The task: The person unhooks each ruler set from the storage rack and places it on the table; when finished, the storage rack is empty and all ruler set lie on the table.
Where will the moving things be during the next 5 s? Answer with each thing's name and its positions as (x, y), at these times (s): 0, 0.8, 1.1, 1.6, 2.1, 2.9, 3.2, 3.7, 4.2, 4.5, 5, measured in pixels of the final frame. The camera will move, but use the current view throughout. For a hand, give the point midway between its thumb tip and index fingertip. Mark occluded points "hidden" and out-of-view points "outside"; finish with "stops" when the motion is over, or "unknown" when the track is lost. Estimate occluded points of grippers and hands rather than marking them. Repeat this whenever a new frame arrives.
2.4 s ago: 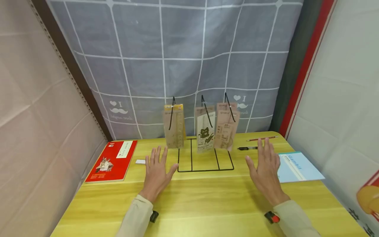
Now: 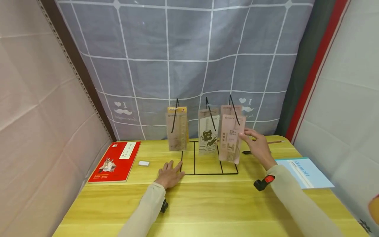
pink ruler set: (232, 139) (237, 152) (239, 156) (259, 181) (269, 196) (266, 204) (265, 207) (261, 206) stops
pink ruler set: (230, 111) (230, 111) (230, 111) (230, 111) (230, 111) (230, 111) (230, 111) (230, 111) (230, 111) (230, 111) (222, 125)
right hand: (241, 133) (247, 147) (250, 151) (269, 169) (278, 183) (276, 192) (276, 194) (277, 188) (263, 148) (248, 127) (239, 118)

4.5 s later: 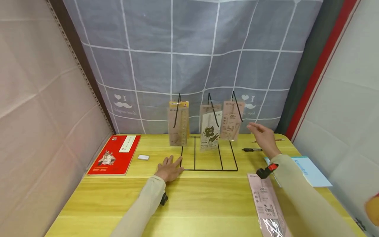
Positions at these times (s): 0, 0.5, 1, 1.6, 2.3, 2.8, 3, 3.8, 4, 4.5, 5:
pink ruler set: (232, 120) (231, 121) (232, 122) (234, 129) (237, 140) (240, 148) (240, 151) (244, 181) (243, 185) (241, 199) (240, 207)
right hand: (251, 124) (241, 115) (244, 116) (245, 121) (248, 131) (251, 138) (251, 140) (253, 170) (252, 173) (247, 185) (245, 194)

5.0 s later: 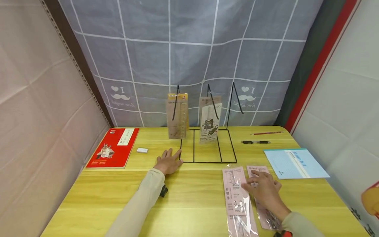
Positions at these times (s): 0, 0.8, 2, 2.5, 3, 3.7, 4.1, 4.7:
white ruler set with black cats: (210, 123) (210, 123) (210, 123) (210, 123) (210, 124) (212, 131) (215, 138) (216, 146)
right hand: (244, 188) (246, 190) (240, 136) (227, 123) (218, 120) (221, 124) (224, 130) (225, 139)

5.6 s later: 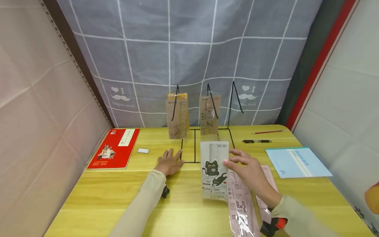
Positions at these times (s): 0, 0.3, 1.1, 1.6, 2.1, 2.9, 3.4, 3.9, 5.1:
white ruler set with black cats: (214, 170) (211, 184) (213, 197) (213, 202) stops
grey-pink ruler set: (210, 115) (210, 115) (210, 115) (210, 115) (210, 115) (210, 115) (210, 115) (210, 115) (210, 126)
right hand: (224, 163) (219, 175) (221, 187) (220, 192) (220, 191) (223, 170) (226, 129) (219, 110) (218, 118)

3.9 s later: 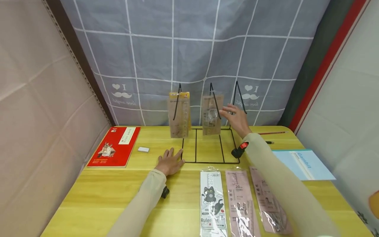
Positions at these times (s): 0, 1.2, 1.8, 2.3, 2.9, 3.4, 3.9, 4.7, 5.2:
grey-pink ruler set: (212, 115) (212, 126) (216, 135) (216, 143) (216, 150) (199, 178) (188, 192) (184, 204) (184, 204)
right hand: (221, 110) (220, 118) (223, 126) (224, 134) (224, 144) (205, 167) (195, 181) (193, 190) (193, 189)

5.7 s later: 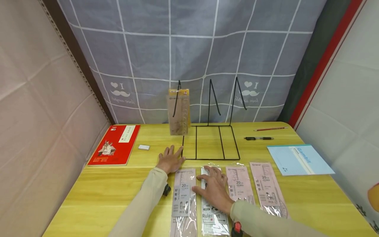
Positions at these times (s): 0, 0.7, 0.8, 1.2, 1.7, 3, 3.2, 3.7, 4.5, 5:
pale pink ruler set: (178, 115) (178, 115) (178, 115) (178, 115) (178, 115) (178, 115) (178, 115) (179, 116) (180, 127) (179, 137)
right hand: (194, 185) (226, 151) (233, 147) (237, 151) stops

